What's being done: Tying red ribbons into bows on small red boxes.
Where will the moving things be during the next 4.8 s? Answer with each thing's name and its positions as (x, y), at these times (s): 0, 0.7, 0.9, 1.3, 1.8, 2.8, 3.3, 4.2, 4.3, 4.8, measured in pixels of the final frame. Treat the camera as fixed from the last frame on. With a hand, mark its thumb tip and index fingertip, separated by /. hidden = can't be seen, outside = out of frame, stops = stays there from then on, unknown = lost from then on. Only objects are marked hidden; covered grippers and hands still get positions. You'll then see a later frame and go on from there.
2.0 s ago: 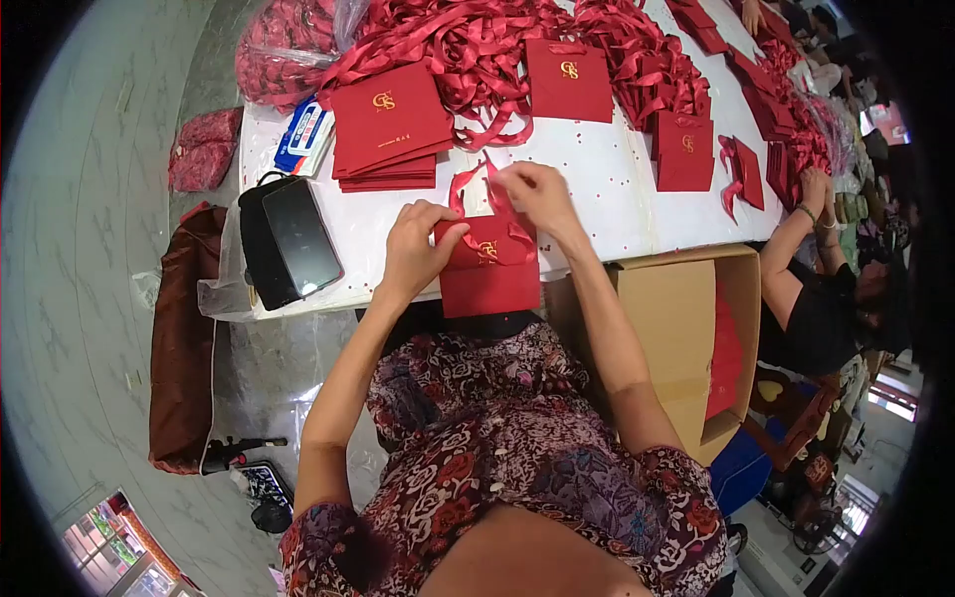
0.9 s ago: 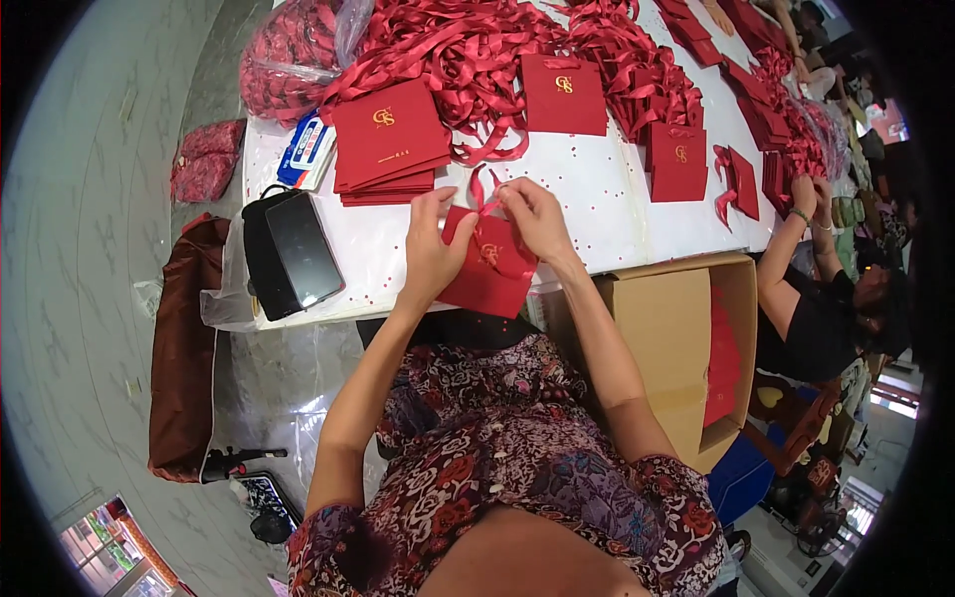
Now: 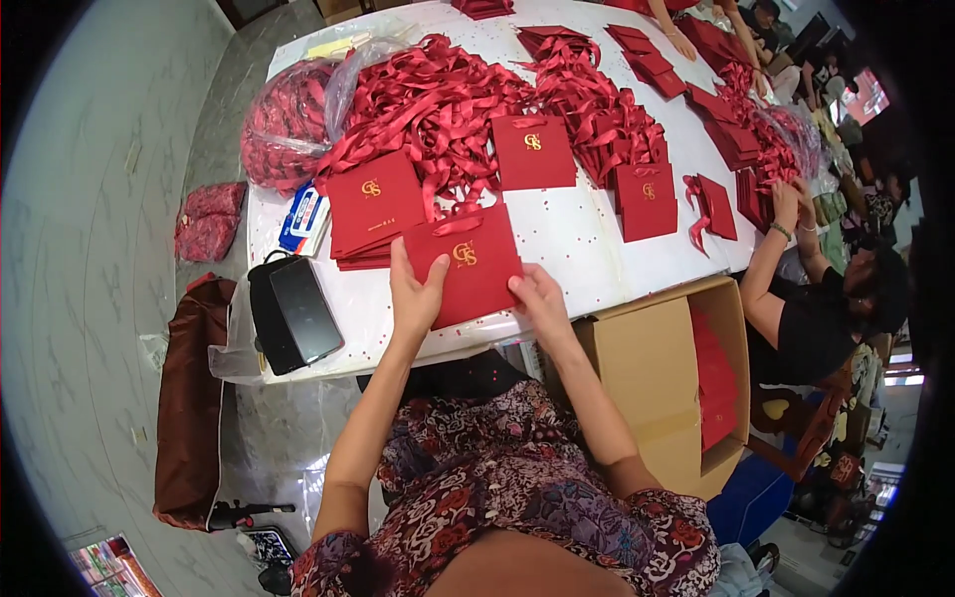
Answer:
red paper gift bag with gold logo: (464, 267) (540, 152) (539, 165) stops
red paper gift bag with gold logo: (375, 200) (377, 196) (376, 202) (405, 232) (453, 314) (460, 324) (463, 329) stops
red satin ribbon: hidden hidden hidden (470, 212) (513, 260) (497, 360) (481, 296) stops
left hand: (440, 254)/(416, 231) (399, 240)/(393, 202) (393, 243)/(396, 209) (408, 276)/(422, 252) (462, 366)/(475, 342) (458, 296)/(451, 273) (463, 302)/(466, 282) stops
right hand: (517, 269)/(510, 261) (572, 160)/(586, 155) (554, 183)/(561, 169) (488, 222)/(490, 217) (528, 266)/(532, 260) (487, 326)/(489, 322) (477, 290)/(485, 287) stops

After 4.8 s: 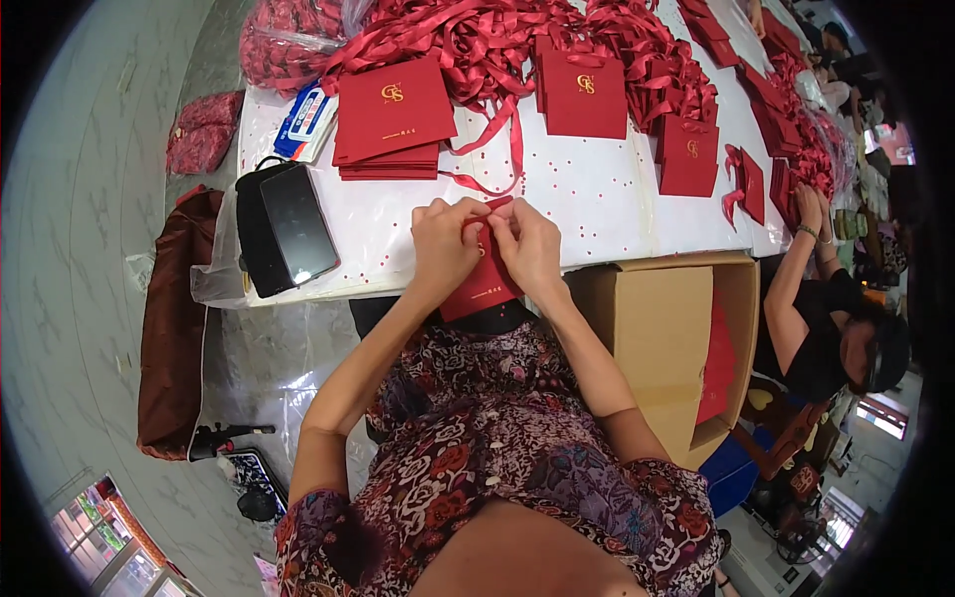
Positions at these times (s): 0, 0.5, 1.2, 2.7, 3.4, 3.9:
red paper gift bag with gold logo: (479, 264) (465, 261) (469, 260) (464, 246) (490, 247) (495, 249)
red satin ribbon: (495, 224) (503, 244) (503, 227) (502, 210) (532, 206) (540, 213)
left hand: (476, 224)/(482, 213) (478, 227)/(487, 219) (492, 226)/(485, 216) (469, 238)/(464, 224) (461, 232)/(449, 197) (459, 217)/(459, 209)
right hand: (494, 220)/(503, 222) (501, 216)/(504, 221) (511, 171)/(514, 178) (472, 253)/(473, 235) (476, 221)/(486, 218) (475, 221)/(486, 225)

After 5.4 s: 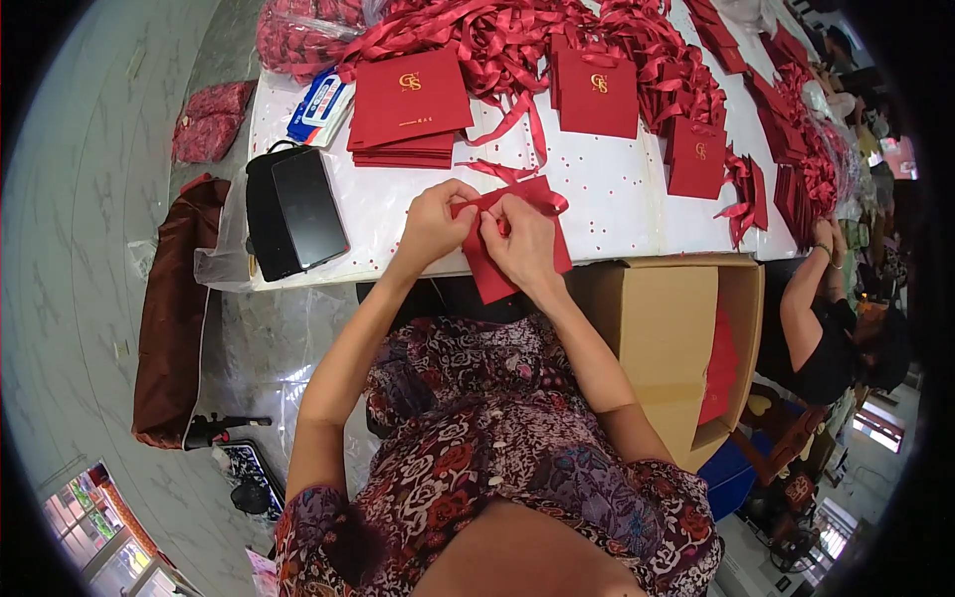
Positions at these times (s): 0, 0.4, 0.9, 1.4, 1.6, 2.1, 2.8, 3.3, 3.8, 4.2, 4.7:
red paper gift bag with gold logo: (510, 240) (510, 242) (502, 246) (507, 240) (503, 240) (495, 259) (486, 267) (487, 267) (488, 267) (476, 235) (453, 259)
red satin ribbon: (548, 201) (548, 204) (543, 207) (552, 203) (548, 202) (520, 258) (487, 239) (495, 249) (496, 245) (502, 223) (505, 184)
left hand: (472, 207)/(475, 199) (471, 210)/(474, 203) (473, 211)/(476, 202) (470, 203)/(472, 199) (478, 208)/(471, 202) (486, 224)/(489, 216) (472, 205)/(457, 199) (483, 190)/(479, 189) (470, 215)/(462, 197) (440, 234)/(424, 198) (455, 280)/(447, 261)
right hand: (486, 215)/(497, 218) (490, 218)/(500, 222) (483, 217)/(492, 218) (482, 212)/(491, 210) (489, 209)/(495, 207) (491, 210)/(491, 217) (490, 183)/(500, 183) (501, 180)/(502, 181) (501, 182)/(506, 180) (529, 163)/(531, 164) (519, 145)/(517, 150)

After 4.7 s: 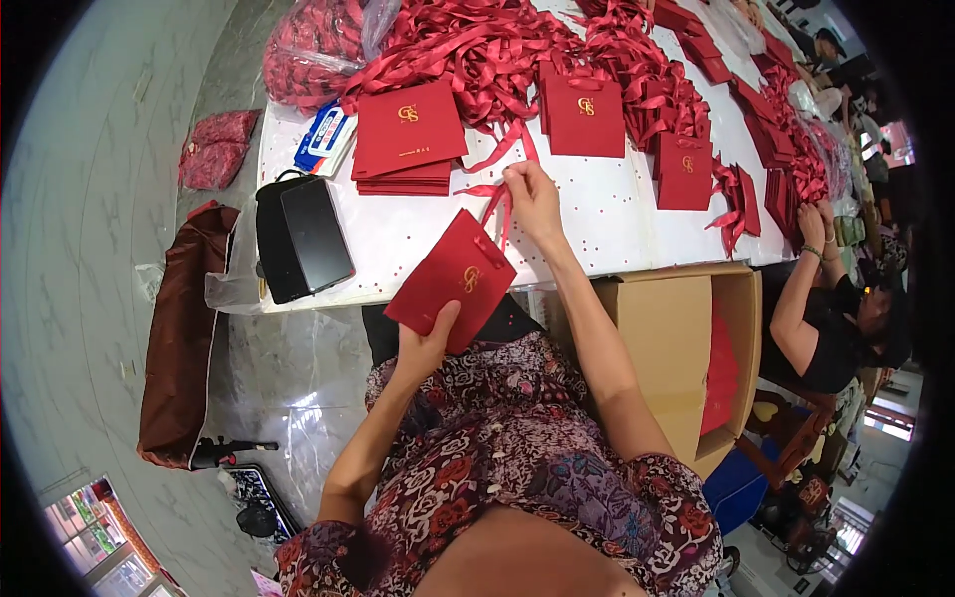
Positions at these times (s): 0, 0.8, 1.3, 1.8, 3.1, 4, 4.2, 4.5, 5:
red paper gift bag with gold logo: (452, 282) (466, 267) (474, 274) (472, 272) (457, 269) (467, 257) (467, 257) (467, 257) (481, 261)
red satin ribbon: (498, 209) (461, 188) stops
red satin ribbon: (524, 137) (535, 158) (537, 197) (535, 196) (523, 231) (501, 258) (510, 225) (505, 222) (529, 223)
left hand: (454, 302)/(446, 284) (496, 290)/(487, 245) (483, 252)/(478, 221) (480, 242)/(483, 229) (480, 237)/(471, 226) (473, 277)/(476, 282) (463, 256)/(461, 253) (445, 239)/(442, 237) (453, 232)/(449, 213)
right hand: (512, 171)/(510, 176) (540, 210)/(544, 210) (497, 239)/(508, 237) (489, 239)/(502, 239) (513, 236)/(520, 235) (526, 224)/(529, 207) (475, 260)/(470, 239) (458, 255)/(459, 244) (466, 233)/(475, 228)

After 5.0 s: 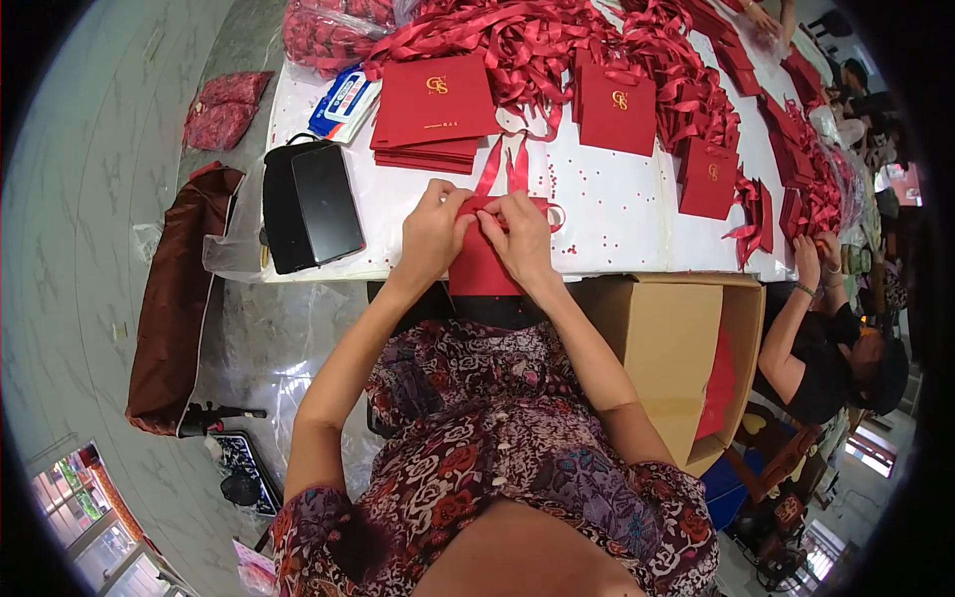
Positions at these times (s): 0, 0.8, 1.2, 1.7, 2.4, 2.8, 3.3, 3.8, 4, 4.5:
red paper gift bag with gold logo: (495, 246) (505, 248) (502, 249) (491, 274) (492, 281) (491, 279) (495, 269) (512, 279) (507, 261) (567, 187)
red satin ribbon: (504, 167) (504, 167) (504, 167) (504, 167) (504, 167) (504, 167) (504, 167) (563, 197) (566, 184) (602, 129)
red satin ribbon: (551, 212) (494, 229) (493, 226) (513, 265) (509, 252) (512, 261) (518, 252) (537, 202) (539, 189) (575, 130)
left hand: (468, 213)/(467, 193) (464, 216)/(469, 206) (476, 220)/(470, 212) (481, 239)/(482, 230) (483, 217)/(464, 215) (493, 207)/(479, 197) (501, 202)/(498, 190) (500, 258)/(493, 234) (492, 238)/(484, 213) (501, 197)/(486, 169)
right hand: (482, 215)/(492, 211) (479, 225)/(492, 226) (480, 223)/(485, 215) (491, 227)/(492, 230) (514, 190)/(524, 194) (513, 193)/(523, 194) (513, 185)/(511, 188) (537, 160)/(537, 159) (555, 164)/(556, 155) (598, 199)/(602, 184)

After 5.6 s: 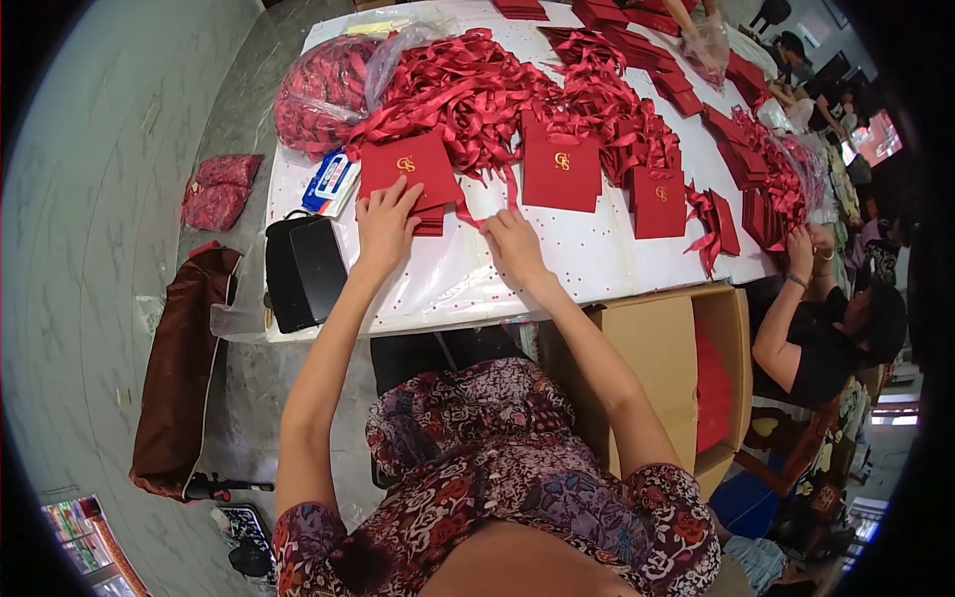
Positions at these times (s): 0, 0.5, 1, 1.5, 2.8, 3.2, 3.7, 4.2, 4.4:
red paper gift bag with gold logo: (407, 175) (417, 206) (442, 285) (447, 291) (447, 301) (452, 310) (458, 311) (455, 311) (450, 309)
red satin ribbon: (480, 221) (483, 270) (504, 250) (514, 239) (513, 233) stops
left hand: (415, 222)/(417, 183) (417, 250)/(429, 227) (446, 336)/(459, 322) (455, 276)/(440, 243) (455, 270)/(462, 261) stops
right hand: (491, 234)/(488, 230) (498, 250)/(504, 250) (495, 240)/(501, 238) (476, 264)/(479, 263) (472, 274)/(484, 273) (472, 277)/(483, 277) (474, 278)/(484, 280) (472, 269)/(480, 268) (471, 270)/(478, 268)

